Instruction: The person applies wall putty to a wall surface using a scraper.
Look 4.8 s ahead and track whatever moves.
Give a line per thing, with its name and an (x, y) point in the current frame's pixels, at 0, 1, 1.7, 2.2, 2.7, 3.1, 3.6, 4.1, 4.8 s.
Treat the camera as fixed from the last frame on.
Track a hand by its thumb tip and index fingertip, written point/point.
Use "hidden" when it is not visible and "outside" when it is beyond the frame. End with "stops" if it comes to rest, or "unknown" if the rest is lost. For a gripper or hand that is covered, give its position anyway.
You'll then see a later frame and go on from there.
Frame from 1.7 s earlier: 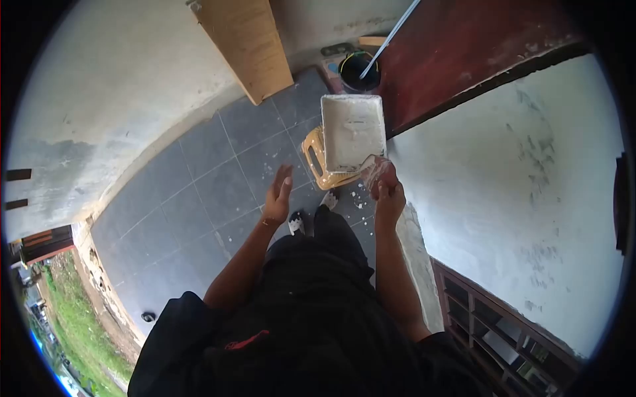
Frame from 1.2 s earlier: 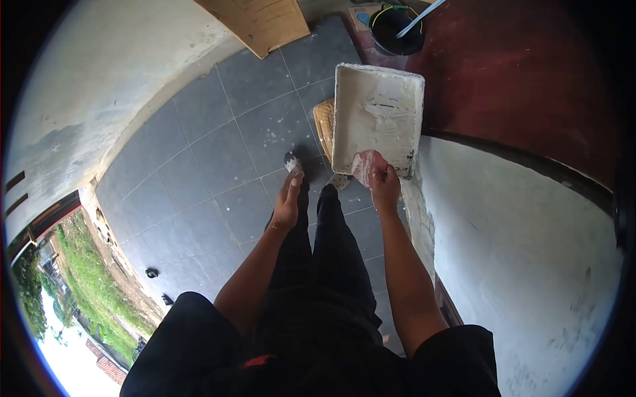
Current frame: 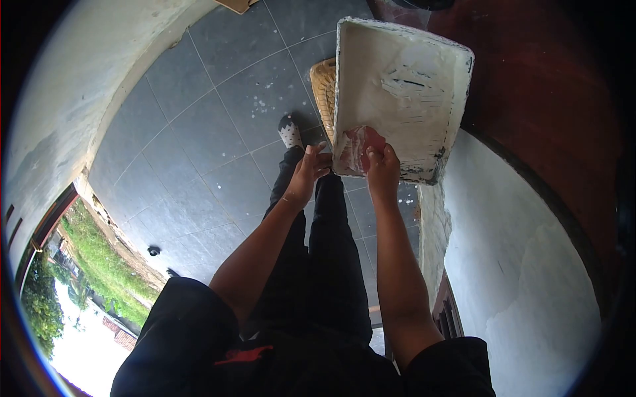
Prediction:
red plastic putty scraper: (362, 149) (366, 123) (416, 177) (493, 346) hidden hidden hidden hidden hidden
left hand: (307, 144)/(325, 144) (308, 140)/(324, 138) (289, 172)/(306, 163) (328, 218)/(364, 189) unknown
right hand: (369, 148)/(372, 150) (375, 120)/(373, 119) (441, 187)/(429, 158) (510, 349)/(527, 333) unknown

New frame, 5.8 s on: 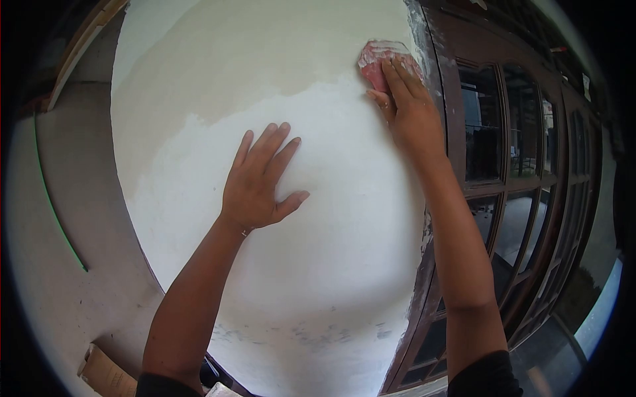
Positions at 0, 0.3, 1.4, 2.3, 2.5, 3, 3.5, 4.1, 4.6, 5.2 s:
red plastic putty scraper: (386, 67) (392, 52) (399, 62) (376, 77) (377, 108) (375, 99) (389, 104) (396, 95) (426, 64) (399, 81)
right hand: (369, 94)/(388, 64) (374, 77)/(393, 47) (388, 86)/(402, 58) (363, 106)/(376, 72) (361, 144)/(373, 110) (359, 131)/(372, 97) (375, 138)/(388, 105) (387, 126)/(395, 99) (435, 65)/(438, 67) (415, 106)/(405, 80)

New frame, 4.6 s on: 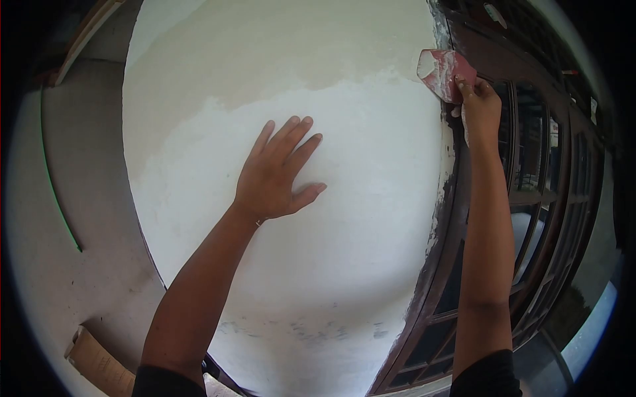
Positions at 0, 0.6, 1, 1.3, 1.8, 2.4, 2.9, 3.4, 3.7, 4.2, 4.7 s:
red plastic putty scraper: (446, 75) (421, 89) (424, 124) (445, 79) (447, 70) (460, 78) (460, 76) (433, 68) (458, 82) (450, 64) (443, 66)
right hand: (455, 78)/(457, 79) (434, 114)/(428, 89) (447, 148)/(445, 123) (459, 81)/(460, 77) (460, 72)/(459, 70) (467, 83)/(469, 79) (474, 78)/(472, 72) (451, 70)/(450, 67) (472, 81)/(471, 80) (464, 67)/(462, 67) (458, 66)/(458, 67)

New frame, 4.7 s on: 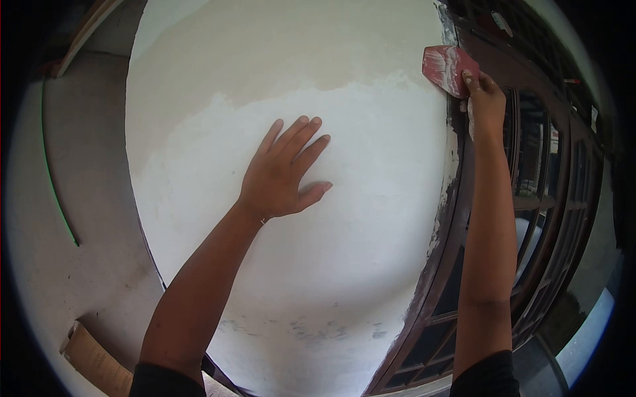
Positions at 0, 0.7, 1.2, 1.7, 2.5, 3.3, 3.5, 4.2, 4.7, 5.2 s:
red plastic putty scraper: (450, 70) (464, 85) (446, 170) (297, 382) outside outside outside outside stops
right hand: (465, 72)/(464, 73) (477, 89)/(473, 88) (463, 180)/(465, 171) (319, 374)/(305, 371) outside outside outside outside stops

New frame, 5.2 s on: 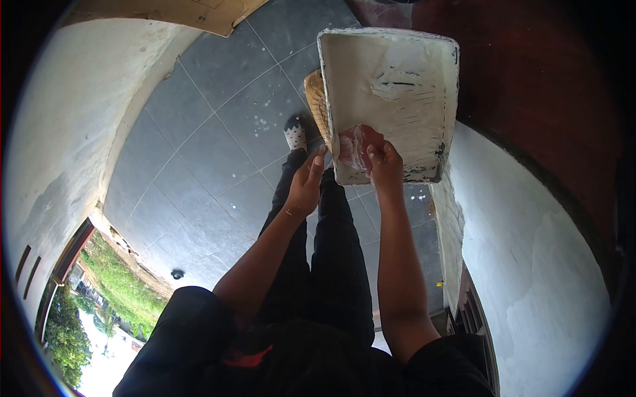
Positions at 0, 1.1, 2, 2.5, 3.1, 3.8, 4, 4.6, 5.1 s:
red plastic putty scraper: (361, 148) (374, 166) (484, 291) hidden hidden hidden hidden hidden hidden
right hand: (369, 146)/(370, 144) (407, 161)/(388, 152) (517, 305)/(507, 262) unknown

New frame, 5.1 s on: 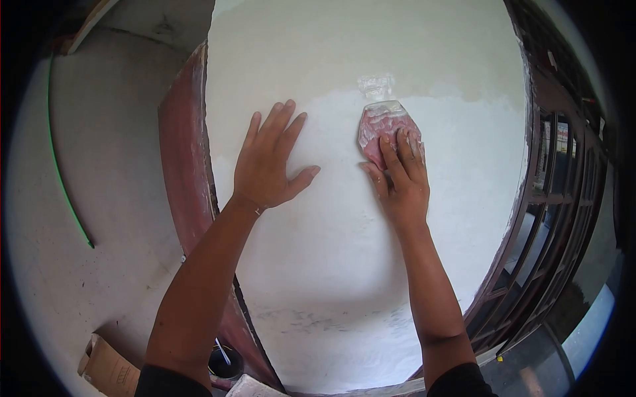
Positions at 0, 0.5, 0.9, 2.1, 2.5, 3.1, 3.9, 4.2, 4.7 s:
red plastic putty scraper: (389, 133) (384, 128) (414, 95) (387, 94) (385, 92) (399, 96) (398, 95) (426, 106) (423, 101)
right hand: (365, 163)/(383, 136) (362, 161)/(379, 134) (429, 104)/(436, 100) (400, 92)/(408, 88) (401, 89)/(408, 85) (414, 99)/(424, 95) (412, 93)/(419, 90) (440, 107)/(446, 106) (438, 100)/(444, 99)

